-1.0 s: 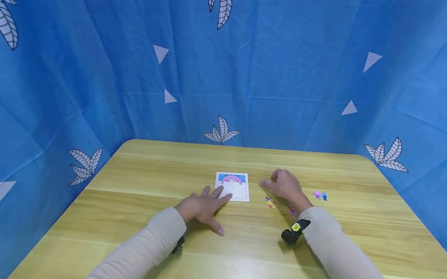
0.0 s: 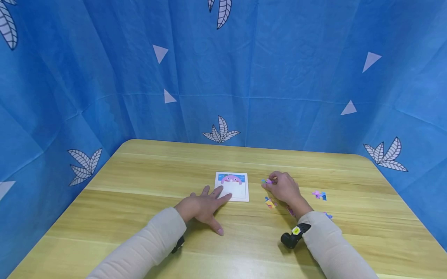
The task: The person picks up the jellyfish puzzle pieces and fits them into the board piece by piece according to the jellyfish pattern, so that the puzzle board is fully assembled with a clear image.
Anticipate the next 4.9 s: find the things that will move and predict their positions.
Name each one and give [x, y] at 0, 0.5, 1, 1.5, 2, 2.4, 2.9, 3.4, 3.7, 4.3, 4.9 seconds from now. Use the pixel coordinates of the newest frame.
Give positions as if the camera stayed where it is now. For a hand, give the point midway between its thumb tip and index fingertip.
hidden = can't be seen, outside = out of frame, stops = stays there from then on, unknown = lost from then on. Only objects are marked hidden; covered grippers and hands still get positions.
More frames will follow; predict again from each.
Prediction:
pink and green puzzle piece: [267, 181] [268, 181] [270, 180] [254, 182] [235, 188] [230, 186] [226, 185] stops
right hand: [267, 181] [268, 181] [270, 177] [254, 180] [238, 184] [234, 184] [230, 183] stops

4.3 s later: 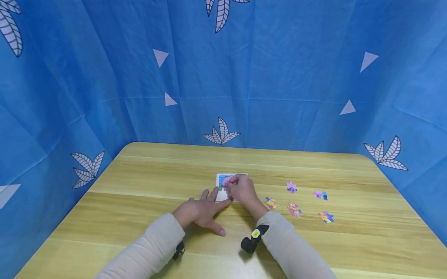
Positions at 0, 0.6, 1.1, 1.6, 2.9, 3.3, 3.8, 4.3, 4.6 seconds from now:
right hand: [229, 184] [229, 185] [229, 185] [229, 185] [228, 186] [229, 185] [229, 185] [232, 177] [251, 171]

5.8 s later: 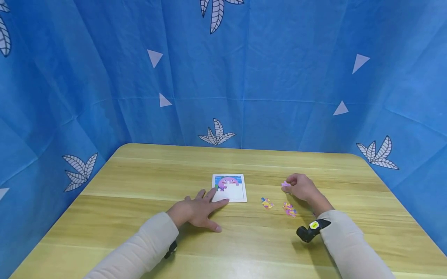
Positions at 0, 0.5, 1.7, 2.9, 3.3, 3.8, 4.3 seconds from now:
pink and purple puzzle piece: [286, 184] [285, 183] [262, 180] [231, 188] stops
right hand: [285, 184] [284, 183] [265, 178] [234, 183] stops

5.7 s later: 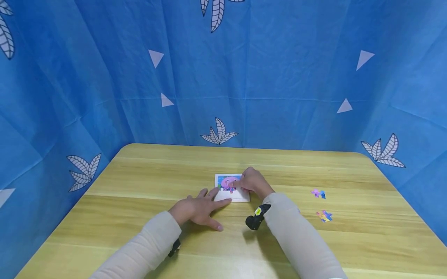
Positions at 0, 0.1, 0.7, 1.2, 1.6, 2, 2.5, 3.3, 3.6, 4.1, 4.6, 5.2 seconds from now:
right hand: [238, 185] [238, 185] [238, 185] [239, 183] [249, 177] [260, 175] [275, 174] [304, 177] [313, 182] [314, 190] stops

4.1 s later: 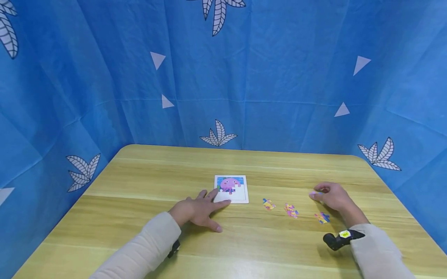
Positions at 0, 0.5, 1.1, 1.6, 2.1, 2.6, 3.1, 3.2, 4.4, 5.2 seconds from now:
pink and blue puzzle piece: [316, 195] [317, 194] [318, 194] [319, 194] [317, 191] [302, 188] [285, 188] [281, 188] [242, 186] [239, 187]
right hand: [312, 192] [312, 194] [314, 194] [314, 195] [309, 189] [297, 185] [284, 185] [281, 184] [245, 185] [241, 185]

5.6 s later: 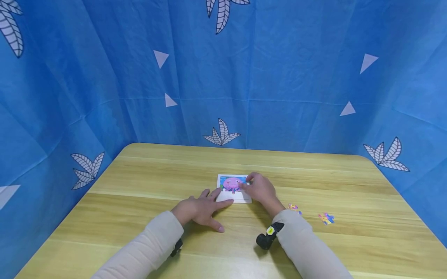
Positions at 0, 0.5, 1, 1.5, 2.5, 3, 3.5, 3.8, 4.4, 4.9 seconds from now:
right hand: [244, 183] [246, 180] [246, 179] [254, 178] [272, 202] stops

